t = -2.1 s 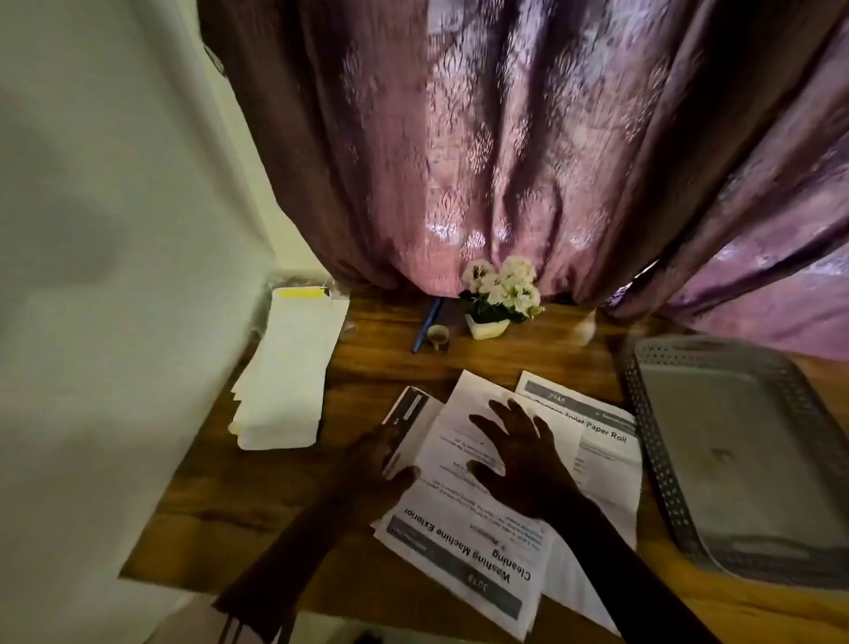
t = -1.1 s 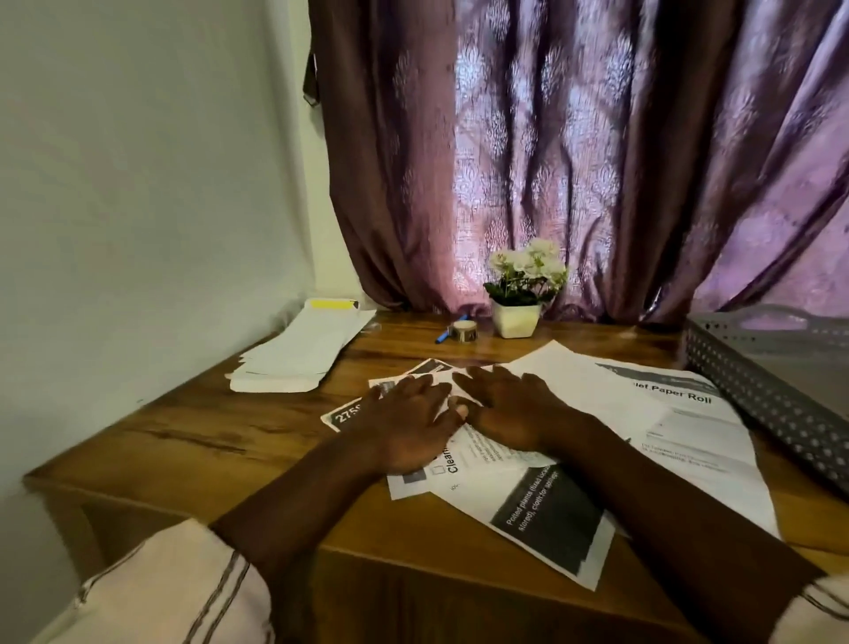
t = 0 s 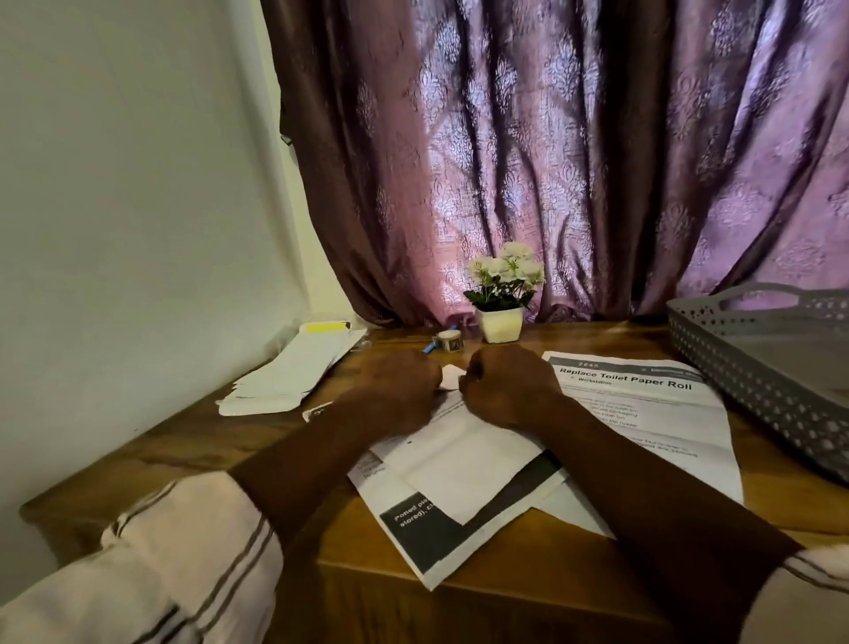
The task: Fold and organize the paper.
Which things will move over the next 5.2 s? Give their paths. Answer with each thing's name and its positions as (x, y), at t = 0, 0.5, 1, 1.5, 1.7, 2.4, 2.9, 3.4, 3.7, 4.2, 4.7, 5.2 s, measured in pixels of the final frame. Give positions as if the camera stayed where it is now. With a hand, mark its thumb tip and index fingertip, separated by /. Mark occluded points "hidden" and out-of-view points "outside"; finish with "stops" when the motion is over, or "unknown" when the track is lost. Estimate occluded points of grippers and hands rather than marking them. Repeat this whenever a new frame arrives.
printed sheet titled Washing Machine Exterior Cleaning: (451, 451) (430, 465) (429, 451) (416, 391) (418, 397) (412, 383) (407, 368) (415, 358) (411, 373) (405, 387) (420, 391) (415, 396)
left hand: (447, 386)/(432, 378) (453, 410)/(448, 389) (420, 419)/(396, 399) (432, 367)/(433, 347) (437, 376)/(434, 367) (461, 387)/(455, 361) (428, 351)/(432, 341) (446, 366)/(442, 352) (455, 354)/(465, 346) (433, 363)/(409, 384) (439, 379)/(411, 380) (381, 353)/(363, 359)
right hand: (461, 378)/(472, 375) (429, 390)/(441, 373) (433, 392)/(468, 374) (506, 316)/(499, 327) (497, 340)/(492, 347) (484, 354)/(485, 329) (505, 332)/(505, 322) (490, 356)/(496, 330) (470, 370)/(471, 328) (525, 342)/(513, 344) (450, 393)/(453, 392) (449, 386)/(458, 389)

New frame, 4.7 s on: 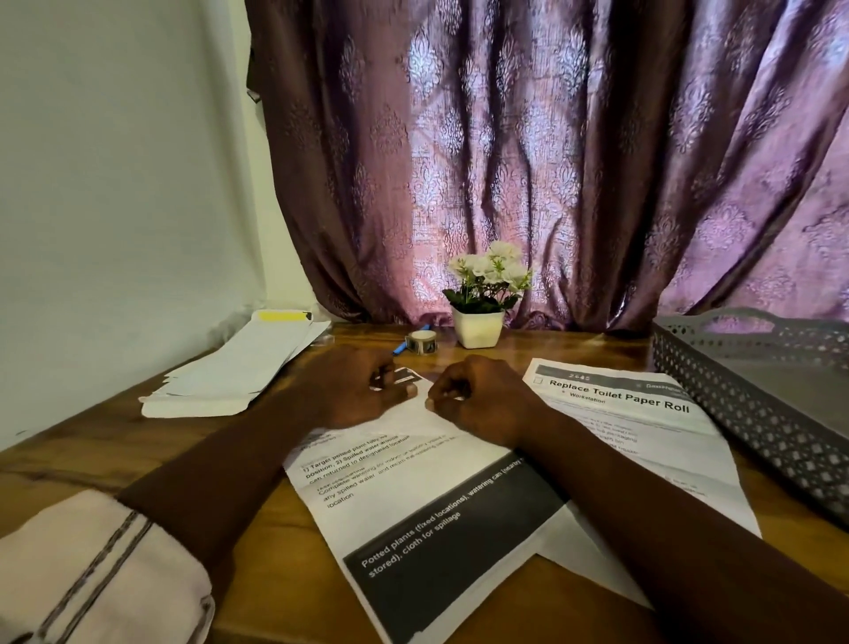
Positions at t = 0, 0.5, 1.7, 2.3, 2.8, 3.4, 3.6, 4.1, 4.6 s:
printed sheet titled Washing Machine Exterior Cleaning: (409, 412) (403, 417) (320, 421) (320, 421) hidden hidden hidden (353, 400) (354, 328)
white envelope with yellow flap strip: (245, 356) (237, 361) (368, 289) (550, 224) (504, 439) (498, 444) (502, 440) (490, 440) (516, 417)
left hand: (415, 386)/(381, 385) (348, 351)/(326, 356) (367, 319)/(352, 326) (419, 289)/(399, 240) (433, 402)/(442, 380) (414, 400)/(413, 392) (412, 397)/(411, 393) (412, 390)/(381, 392) (367, 304)/(363, 313)
right hand: (427, 402)/(429, 402) (426, 395)/(435, 398) (426, 337)/(432, 329) (566, 182)/(554, 217) (465, 386)/(488, 381) (391, 470)/(415, 389) (397, 458)/(418, 377) (396, 452)/(405, 386) (402, 432)/(430, 341)

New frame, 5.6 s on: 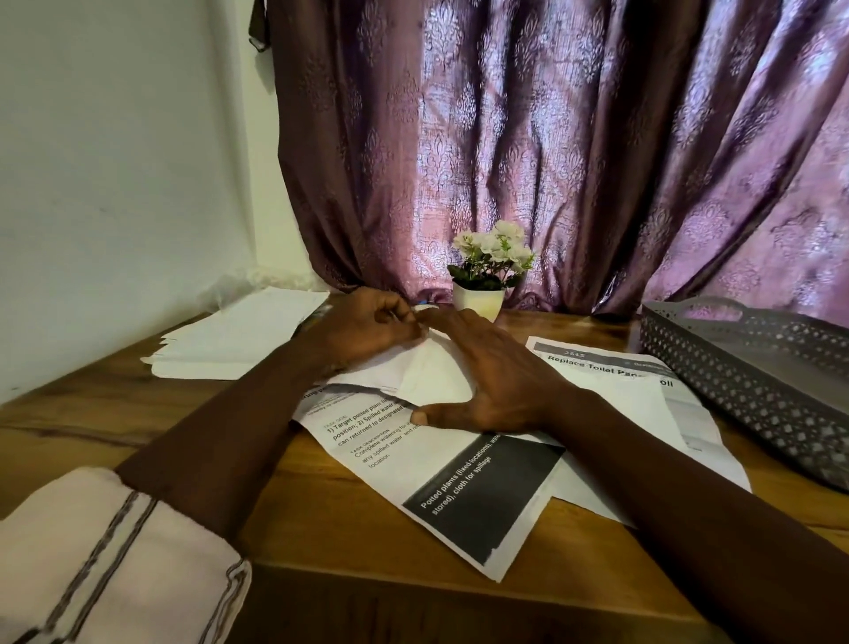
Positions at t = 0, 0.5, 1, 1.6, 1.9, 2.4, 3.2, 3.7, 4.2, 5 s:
printed sheet titled Washing Machine Exterior Cleaning: (385, 367) (403, 368) hidden hidden hidden hidden hidden hidden hidden hidden
white envelope with yellow flap strip: (544, 382) (549, 381) (540, 380) (498, 376) (484, 376) (473, 379) (474, 381) (474, 378) (492, 387) (499, 318)
left hand: (426, 331)/(412, 336) (413, 350)/(424, 325) (424, 357)/(432, 323) (422, 360)/(428, 328) (447, 358)/(423, 335) (394, 329)/(358, 334) (378, 352)/(365, 347) (375, 343)/(372, 334) (392, 371)/(403, 352) (402, 329)/(392, 319)
right hand: (416, 414)/(422, 312) (415, 406)/(430, 302) (417, 392)/(435, 301) (425, 376)/(435, 320) (424, 384)/(432, 326) (422, 389)/(427, 353) (424, 389)/(429, 355) (423, 391)/(428, 356) (434, 362)/(440, 344) (452, 330)/(457, 305)

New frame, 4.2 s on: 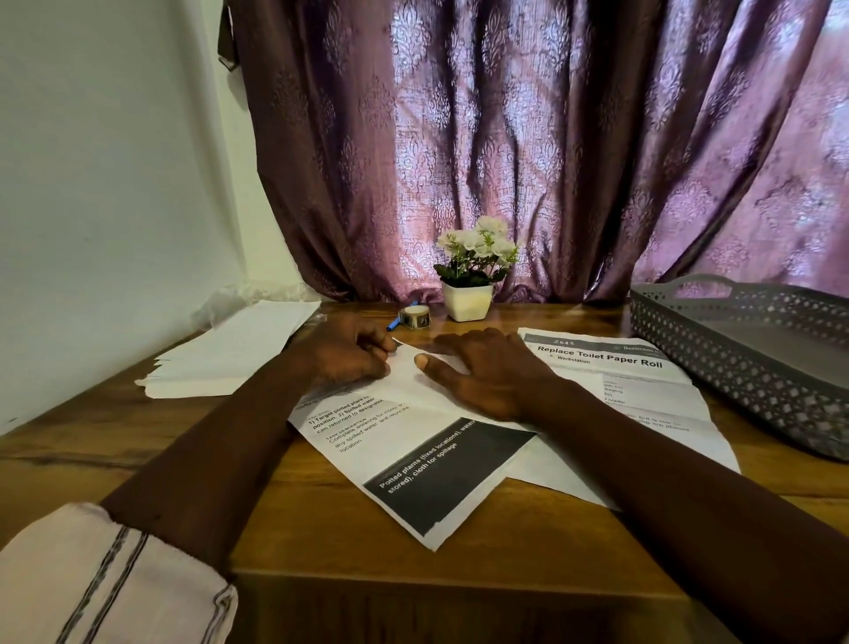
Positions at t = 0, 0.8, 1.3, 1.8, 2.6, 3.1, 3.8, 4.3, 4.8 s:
white envelope with yellow flap strip: (478, 382) (476, 313) (438, 373) (452, 367) stops
small roll of clear tape: (415, 316) (415, 316) (415, 316) (415, 316) (446, 316) (447, 325) (444, 323) (441, 327) (420, 307)
small piece of clear tape: hidden hidden hidden hidden hidden hidden hidden (467, 325) (487, 319)
left hand: (383, 374)/(392, 354) (388, 332)/(377, 323) (422, 350)/(423, 376) (410, 372)/(420, 363) (451, 332)/(435, 336) (465, 347)/(444, 315) (462, 343)/(453, 327) (457, 327)/(426, 346) (444, 309)/(405, 323)
right hand: (420, 362)/(429, 344) (435, 328)/(439, 303) (420, 382)/(411, 375) (467, 358)/(487, 354) (457, 332)/(457, 311) (466, 342)/(470, 337) (470, 330)/(470, 332) (472, 333)/(469, 315) (498, 328)/(492, 323)

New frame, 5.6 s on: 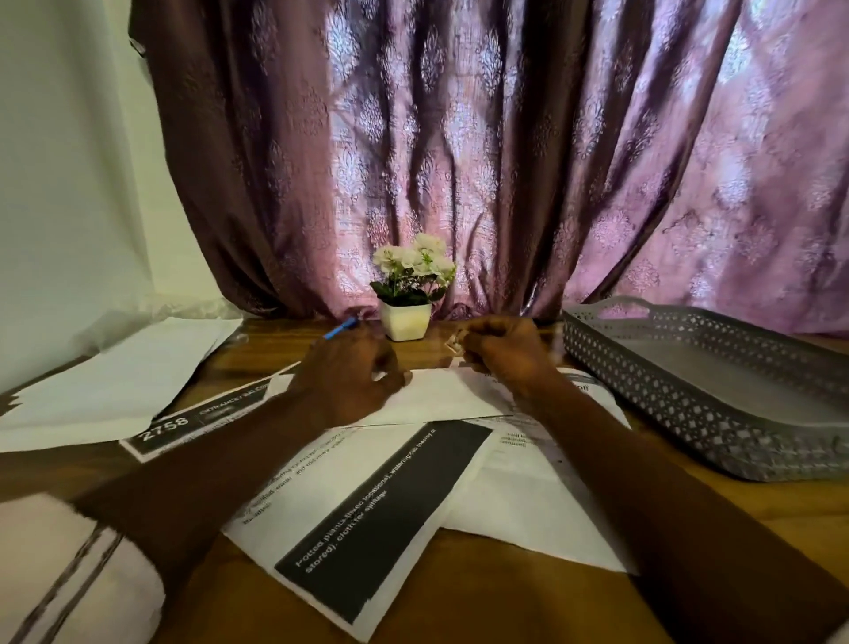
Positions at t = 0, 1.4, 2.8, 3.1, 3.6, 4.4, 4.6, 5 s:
small piece of clear tape: (456, 344) (461, 376) hidden hidden hidden hidden hidden hidden
right hand: (463, 341)/(458, 336) (466, 374)/(469, 377) (455, 382)/(474, 386) (455, 370)/(477, 388) (466, 376)/(480, 376) (467, 382)/(477, 382) (470, 382)/(483, 381) (475, 369)/(490, 366)

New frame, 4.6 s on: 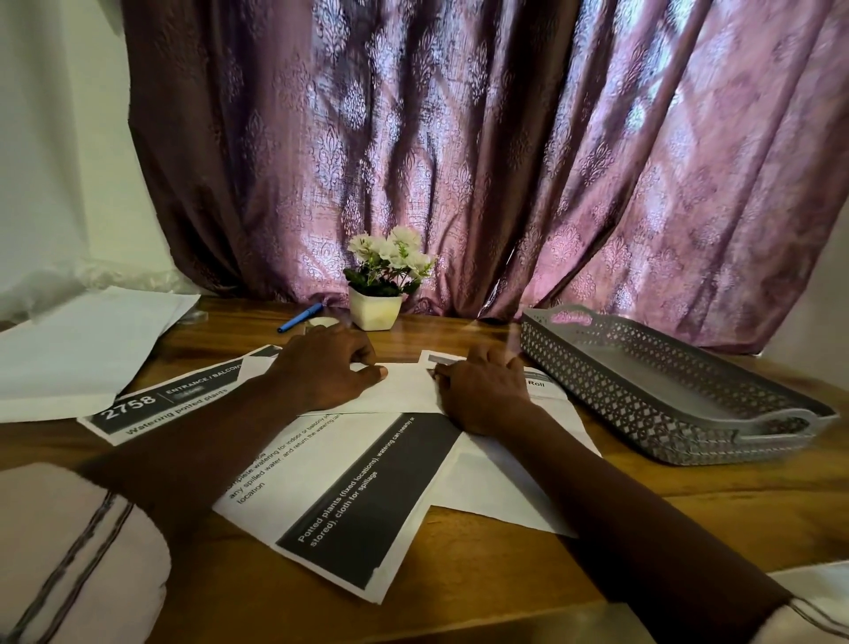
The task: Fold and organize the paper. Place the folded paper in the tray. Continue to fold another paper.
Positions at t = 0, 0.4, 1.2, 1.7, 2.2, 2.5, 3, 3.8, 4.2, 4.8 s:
printed sheet 2758 about watering potted plants: (322, 447) (322, 447) (322, 447) (322, 447) (322, 447) (322, 447) (322, 447) (330, 434) (341, 416) (388, 438)
white envelope with yellow flap strip: (389, 388) (386, 387) (374, 364) (562, 255) (638, 381) (633, 382) (641, 379) stops
left hand: (387, 369)/(370, 364) (396, 363)/(364, 362) (385, 330)/(380, 301) (507, 436)/(495, 405) (501, 430)/(486, 414) (499, 431)/(488, 413) (447, 374)/(424, 371) (289, 372)/(228, 361) (279, 338)/(254, 298) (337, 379)/(354, 371)
right hand: (440, 371)/(448, 372) (446, 360)/(456, 358) (451, 332)/(454, 332) (672, 268)/(643, 248) (676, 386)/(682, 377) (685, 395)/(692, 380) (452, 365)/(460, 372) (332, 414)/(330, 375) (325, 426)/(323, 378) (370, 400)/(362, 373)

